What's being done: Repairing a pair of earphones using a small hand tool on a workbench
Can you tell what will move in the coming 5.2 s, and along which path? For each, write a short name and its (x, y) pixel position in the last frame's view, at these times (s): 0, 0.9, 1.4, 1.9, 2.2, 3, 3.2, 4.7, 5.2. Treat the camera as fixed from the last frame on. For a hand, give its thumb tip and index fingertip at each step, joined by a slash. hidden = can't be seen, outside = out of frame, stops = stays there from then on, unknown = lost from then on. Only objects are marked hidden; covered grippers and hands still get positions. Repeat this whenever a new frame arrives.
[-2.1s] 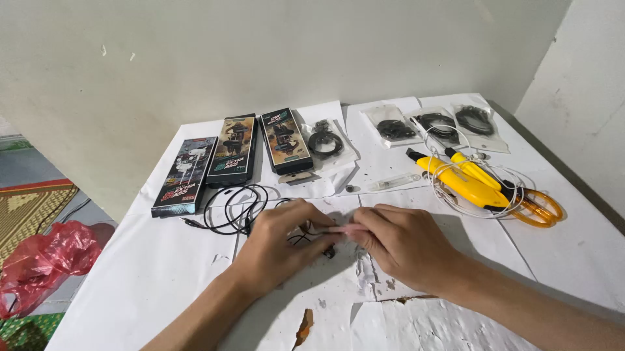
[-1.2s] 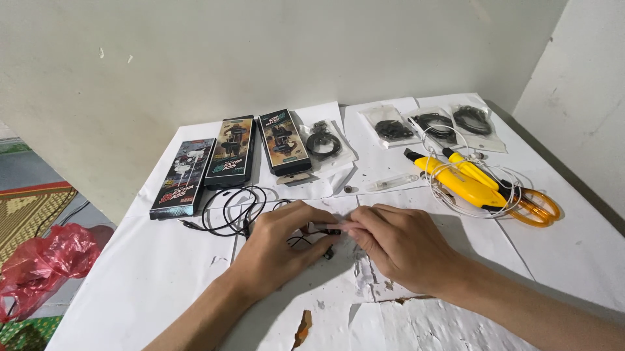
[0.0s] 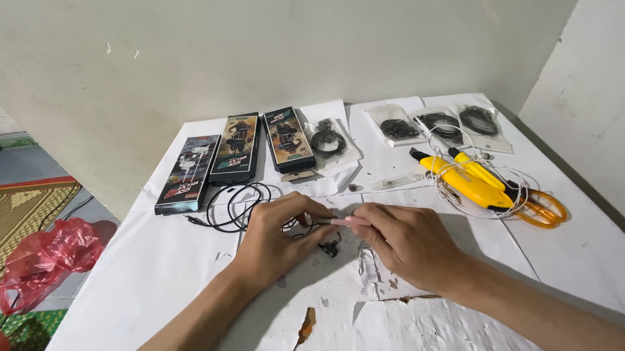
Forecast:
pink craft knife: (355, 221) (355, 218) (354, 220) (356, 216) (355, 218) (355, 221) (361, 216) (368, 203) (373, 204)
black wired earphones: (298, 226) (291, 219) (289, 220) (286, 219) (287, 220) (300, 231) (299, 233) (287, 217) (281, 217)
left hand: (333, 228)/(331, 217) (331, 222)/(329, 210) (331, 223)/(327, 212) (325, 223)/(322, 207) (326, 222)/(322, 209) (328, 234)/(332, 214) (325, 230)/(323, 225) (311, 210)/(318, 190) (317, 207)/(311, 201)
right hand: (353, 226)/(355, 223) (356, 223)/(357, 220) (354, 224)/(355, 221) (355, 223)/(357, 221) (353, 225)/(354, 221) (353, 227)/(353, 224) (358, 224)/(355, 216) (373, 211)/(372, 201) (375, 216)/(376, 199)

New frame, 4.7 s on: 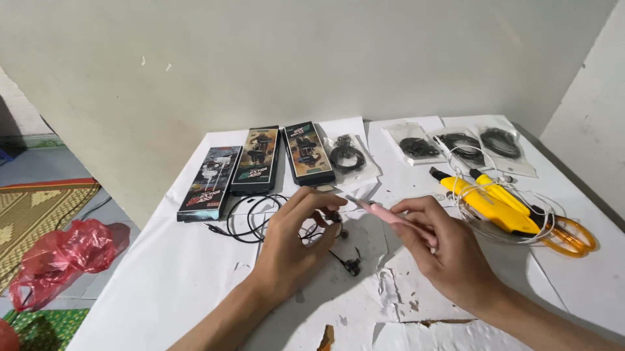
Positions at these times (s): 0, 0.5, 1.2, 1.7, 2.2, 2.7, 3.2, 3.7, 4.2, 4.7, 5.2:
pink craft knife: (393, 218) (398, 221) (378, 248) (374, 240) (359, 239) (375, 235) (375, 238) (374, 238) (367, 222) (379, 210) (374, 199)
black wired earphones: (312, 229) (307, 229) (318, 247) (323, 244) (327, 248) (326, 246) (326, 247) (325, 241) (327, 232) (329, 222) (335, 215)
left hand: (336, 224)/(345, 204) (344, 221)/(337, 214) (345, 250)/(357, 229) (352, 243)/(356, 227) (354, 248)/(361, 227) (354, 243)/(356, 224) (351, 248)/(355, 226) (345, 241)/(351, 220) (350, 223)/(353, 209) (348, 213)/(353, 195) (356, 209)/(360, 191)
right hand: (397, 227)/(395, 217) (401, 232)/(401, 215) (377, 259)/(382, 248) (379, 246)/(391, 251) (358, 247)/(369, 247) (372, 242)/(376, 239) (372, 245)/(375, 244) (367, 244)/(388, 255) (363, 229)/(376, 225) (374, 212)/(381, 217) (379, 204)/(368, 191)

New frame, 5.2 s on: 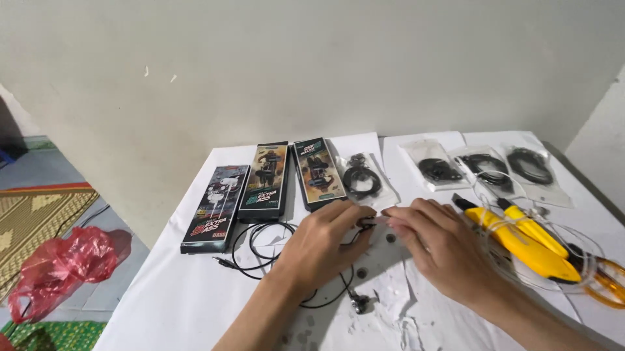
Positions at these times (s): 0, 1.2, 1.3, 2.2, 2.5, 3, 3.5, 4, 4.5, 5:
black wired earphones: (350, 237) (348, 242) (347, 240) (343, 238) (344, 238) (347, 235) (335, 233) stops
left hand: (371, 232)/(375, 215) (366, 243)/(372, 228) (362, 242)/(367, 225) (367, 241)/(366, 223) (364, 238)/(364, 225) (363, 236)/(364, 223) (354, 238)/(355, 225) (353, 239)/(361, 220) (352, 239)/(364, 221) (354, 243)/(358, 222)
right hand: (394, 227)/(383, 213) (385, 231)/(369, 222) (387, 230)/(372, 219) (384, 231)/(377, 225) (381, 232)/(374, 221) (384, 231)/(378, 225) (382, 229)/(376, 221) stops

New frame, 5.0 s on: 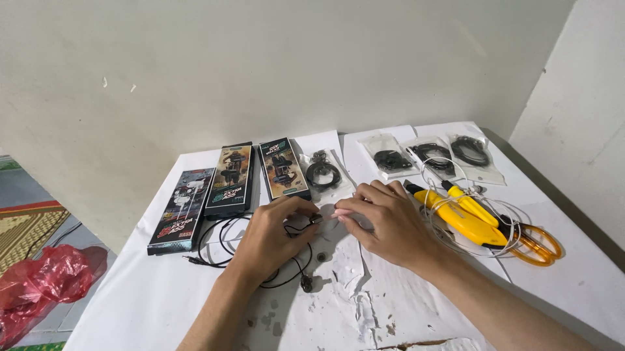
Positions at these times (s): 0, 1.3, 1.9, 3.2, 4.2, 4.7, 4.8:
left hand: (317, 232)/(319, 212) (321, 235)/(322, 211) (318, 233)/(321, 205) (318, 229)/(320, 194) (316, 226)/(321, 209) stops
right hand: (343, 216)/(336, 209) (343, 217)/(336, 213) (340, 216)/(335, 216) (340, 214)/(331, 211) (345, 201)/(330, 199) stops

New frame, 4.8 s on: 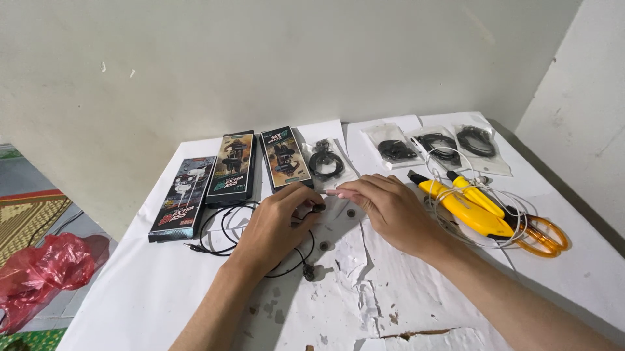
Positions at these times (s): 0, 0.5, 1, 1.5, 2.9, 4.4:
pink craft knife: (340, 192) (340, 201) stops
left hand: (317, 218)/(322, 204) (320, 220)/(322, 204) (321, 228)/(320, 212) (321, 230)/(321, 211) (320, 223)/(327, 214) (319, 219)/(324, 208)
right hand: (345, 190)/(331, 190) (345, 202)/(332, 195) (346, 205)/(337, 205) (349, 201)/(340, 199) (349, 201)/(339, 200) (348, 198)/(338, 194)

